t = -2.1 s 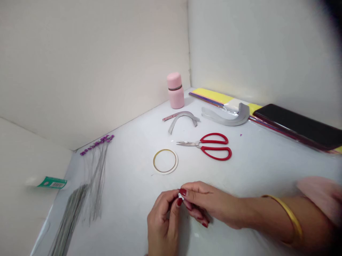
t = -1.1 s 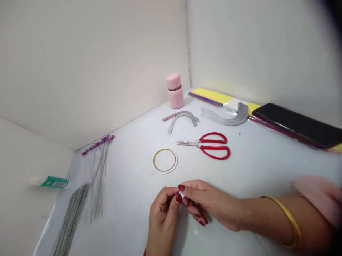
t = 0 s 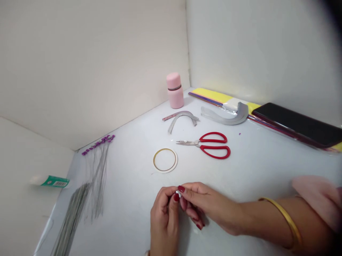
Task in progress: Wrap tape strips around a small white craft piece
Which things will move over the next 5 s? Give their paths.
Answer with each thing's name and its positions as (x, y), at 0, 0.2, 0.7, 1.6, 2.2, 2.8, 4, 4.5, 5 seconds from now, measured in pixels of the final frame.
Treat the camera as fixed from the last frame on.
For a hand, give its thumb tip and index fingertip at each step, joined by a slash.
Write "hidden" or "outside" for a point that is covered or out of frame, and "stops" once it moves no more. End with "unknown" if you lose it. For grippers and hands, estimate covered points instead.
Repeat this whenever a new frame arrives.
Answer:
left hand: (175, 194)/(184, 196) (175, 193)/(179, 187) (176, 199)/(183, 190) (176, 196)/(180, 193) (174, 200)/(178, 190) (173, 200)/(177, 191) (179, 199)/(183, 193) (174, 199)/(181, 194) (176, 204)/(184, 197)
right hand: (179, 187)/(184, 208) (179, 186)/(185, 204) (179, 188)/(186, 204) (178, 186)/(182, 204) (179, 188)/(181, 202) (178, 187)/(184, 200) (178, 184)/(186, 197) (179, 188)/(184, 198) (181, 193)/(188, 208)

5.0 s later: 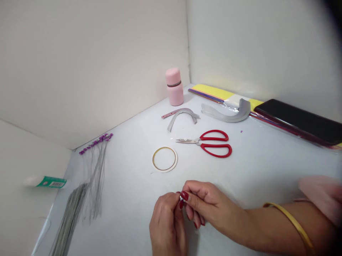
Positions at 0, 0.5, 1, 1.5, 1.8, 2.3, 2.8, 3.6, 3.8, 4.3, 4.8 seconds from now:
small white paper star: (182, 198) (182, 196) (178, 193) (178, 193) (176, 190) (175, 193) (177, 193) (178, 193) (178, 192) (176, 189) (176, 193)
left hand: (177, 205)/(184, 198) (177, 199)/(181, 194) (173, 201)/(178, 192) (172, 203)/(178, 194) (173, 201)/(177, 192) (171, 199)/(175, 190) (175, 201)/(175, 191) (174, 202)/(180, 192) (174, 204)/(180, 191) (173, 199)/(176, 191) (178, 199)/(180, 199)
right hand: (181, 194)/(189, 210) (180, 186)/(187, 200) (183, 195)/(183, 201) (187, 196)/(180, 200) (190, 196)/(179, 200) (182, 196)/(173, 196) (182, 192)/(177, 197) (185, 196)/(177, 198) (185, 194)/(178, 200) (182, 189)/(175, 193) (185, 194)/(177, 199)

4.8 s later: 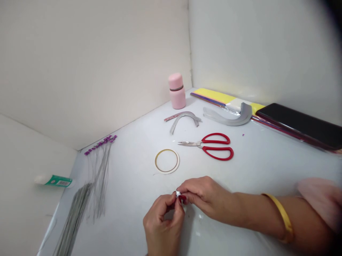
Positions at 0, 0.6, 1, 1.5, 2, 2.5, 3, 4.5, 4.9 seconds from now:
left hand: (179, 199)/(181, 199) (178, 199)/(180, 195) (176, 197)/(177, 191) (176, 200)/(180, 194) (176, 200)/(180, 194) (175, 199)/(179, 193) (176, 201)/(180, 197) (177, 198)/(179, 193) (179, 201)/(182, 201)
right hand: (186, 194)/(179, 199) (185, 192)/(174, 194) (184, 190)/(179, 194) (184, 191)/(177, 193) (183, 190)/(176, 192) (184, 191)/(177, 195) (184, 194)/(177, 197) (185, 190)/(179, 194) (186, 195)/(179, 197)

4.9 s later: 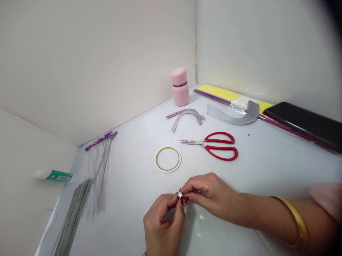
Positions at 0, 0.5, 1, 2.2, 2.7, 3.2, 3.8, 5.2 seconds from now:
left hand: (180, 201)/(183, 201) (180, 198)/(182, 199) (179, 199)/(180, 193) (179, 195)/(179, 202) (179, 194)/(182, 203) (175, 192)/(179, 194) (180, 198)/(182, 192) (180, 199)/(182, 192)
right hand: (188, 195)/(181, 198) (185, 192)/(178, 193) (188, 190)/(180, 194) (186, 195)/(177, 194) (180, 191)/(186, 195) (185, 196)/(183, 198) (185, 193)/(179, 196) (188, 195)/(186, 198)

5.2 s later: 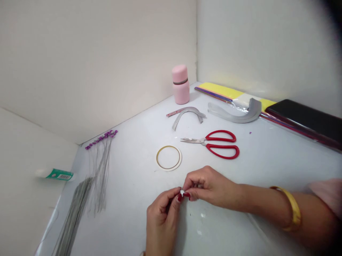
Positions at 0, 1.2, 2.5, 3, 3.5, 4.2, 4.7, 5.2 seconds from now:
small white paper star: (182, 193) (183, 197) (185, 200) (181, 190) (180, 195) (184, 196) (184, 197) (181, 194)
left hand: (180, 197)/(183, 191) (180, 202)/(188, 196) (184, 203)/(187, 205) (181, 199)/(180, 192) (178, 199)/(183, 197) (182, 201)/(187, 196) (181, 201)/(188, 201) (180, 198)/(186, 195)
right hand: (189, 193)/(186, 197) (191, 196)/(185, 202) (192, 200)/(188, 204) (189, 191)/(186, 195) (187, 193)/(178, 193) (191, 195)/(184, 199) (191, 196)/(184, 199) (187, 195)/(180, 193)

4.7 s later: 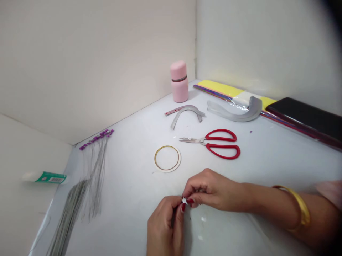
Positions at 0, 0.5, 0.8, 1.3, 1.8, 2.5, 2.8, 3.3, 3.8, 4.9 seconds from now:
small white paper star: (184, 201) (181, 197) (180, 195) (180, 198) (180, 200) (180, 200) (180, 198) (178, 194) (179, 195) (179, 197)
left hand: (182, 206)/(189, 205) (180, 203)/(186, 198) (179, 203)/(180, 199) (181, 208)/(184, 202) (180, 206)/(184, 210) (181, 205)/(184, 201) (179, 202)/(184, 196) (178, 200)/(180, 196) (178, 204)/(185, 205) (177, 205)/(183, 204)
right hand: (192, 199)/(185, 203) (188, 198)/(180, 197) (187, 197)/(182, 200) (188, 201)/(181, 203) (188, 200)/(181, 206) (185, 199)/(176, 202) (186, 196)/(179, 201) (184, 193)/(179, 198) (186, 196)/(180, 201) (187, 197)/(181, 200)

